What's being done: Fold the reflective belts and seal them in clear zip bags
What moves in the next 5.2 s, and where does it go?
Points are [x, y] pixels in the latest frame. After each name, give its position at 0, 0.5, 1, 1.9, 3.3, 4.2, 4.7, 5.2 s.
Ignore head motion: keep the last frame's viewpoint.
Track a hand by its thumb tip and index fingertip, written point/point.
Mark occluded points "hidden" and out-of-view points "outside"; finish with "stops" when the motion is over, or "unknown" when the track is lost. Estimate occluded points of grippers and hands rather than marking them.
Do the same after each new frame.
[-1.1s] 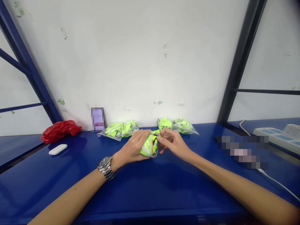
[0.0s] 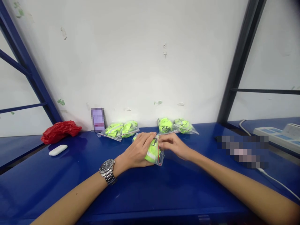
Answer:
clear zip bag with neon yellow reflective belt: [151, 151] [152, 154] [152, 156] [155, 153] [154, 142] [149, 142] [150, 139] [151, 142]
left hand: [158, 160]/[159, 135] [157, 165]/[160, 138] [156, 159]/[161, 139] [158, 158]/[164, 138] [148, 132]/[151, 130] [141, 121]/[145, 124] [140, 123]/[138, 124] [139, 125]/[137, 125]
right hand: [157, 145]/[160, 148] [158, 146]/[155, 140] [158, 148]/[156, 142] [157, 144]/[165, 145] [161, 121]/[160, 126] [153, 144]/[150, 135] [163, 130]/[162, 130] [165, 125]/[166, 125]

